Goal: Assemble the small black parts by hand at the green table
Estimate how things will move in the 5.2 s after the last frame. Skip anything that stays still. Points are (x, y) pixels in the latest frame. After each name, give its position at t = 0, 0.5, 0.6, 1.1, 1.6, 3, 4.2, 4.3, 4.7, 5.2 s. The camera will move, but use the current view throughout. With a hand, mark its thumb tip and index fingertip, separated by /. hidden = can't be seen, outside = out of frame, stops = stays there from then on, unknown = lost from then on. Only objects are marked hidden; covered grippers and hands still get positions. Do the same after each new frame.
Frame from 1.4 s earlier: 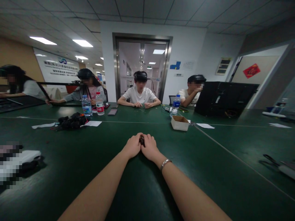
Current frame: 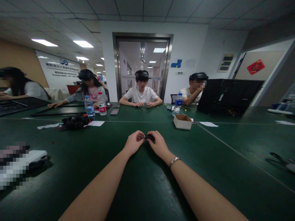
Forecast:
left hand: (143, 140)/(144, 137) (143, 137)/(145, 136) (143, 137)/(145, 136) (144, 136)/(145, 139) (143, 134)/(143, 141) (144, 136)/(143, 130) (144, 139)/(141, 130) (144, 135)/(142, 135) (142, 134)/(141, 133) (142, 134)/(142, 136)

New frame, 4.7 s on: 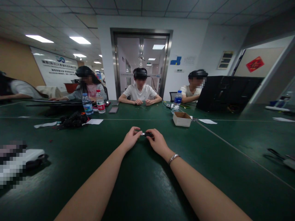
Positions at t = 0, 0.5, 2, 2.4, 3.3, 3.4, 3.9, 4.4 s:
black plastic adapter body: (149, 134) (149, 135) (148, 134) (147, 135) (148, 134) (148, 134) (147, 139) (159, 135)
small metal connector: (143, 134) (143, 134) (143, 134) (141, 134) (142, 134) (142, 134) (142, 137) (157, 134)
left hand: (141, 132)/(140, 131) (142, 131)/(141, 134) (143, 132)/(142, 137) (141, 130)/(141, 138) (142, 132)/(141, 138) (142, 132)/(142, 138) (143, 132)/(143, 140) (125, 137)/(124, 135)
right hand: (148, 137)/(145, 133) (148, 137)/(145, 133) (148, 137)/(144, 133) (148, 138)/(144, 133) (148, 137)/(144, 133) (148, 137)/(144, 133) (145, 142)/(142, 136) (159, 137)/(157, 135)

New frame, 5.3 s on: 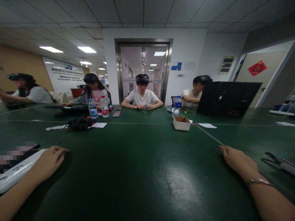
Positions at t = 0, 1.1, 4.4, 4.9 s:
black plastic adapter body: hidden (224, 148) (229, 158) (229, 158)
small metal connector: hidden (216, 145) (213, 151) (213, 151)
left hand: (62, 155)/(67, 152) (146, 142)/(148, 142) (149, 142)/(150, 143) (149, 142)/(150, 143)

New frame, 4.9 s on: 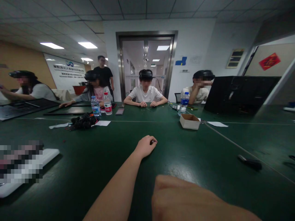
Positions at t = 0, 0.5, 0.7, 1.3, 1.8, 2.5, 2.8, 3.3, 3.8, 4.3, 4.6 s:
black plastic adapter body: (152, 142) (147, 136) (148, 137) (154, 139) (156, 137) (155, 135) (154, 136) (154, 136) (154, 136) (155, 136) (153, 134)
left hand: (156, 143)/(157, 143) (151, 135)/(152, 134) (147, 131)/(149, 130) (148, 131)/(151, 130) (153, 135)/(150, 134) (149, 133)/(147, 131) (149, 135)/(148, 132) (151, 135)/(149, 133) (150, 132)/(148, 135) (150, 133)/(148, 135) (150, 135)/(148, 133)

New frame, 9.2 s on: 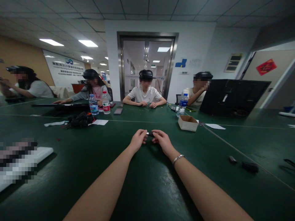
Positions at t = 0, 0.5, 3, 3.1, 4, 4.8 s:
small metal connector: (147, 134) (147, 134) hidden hidden (66, 143) (66, 143)
right hand: (153, 133)/(152, 132) (153, 133)/(152, 132) (224, 155)/(231, 160) (221, 155)/(228, 160) (149, 141)/(147, 139) (151, 142)/(149, 136)

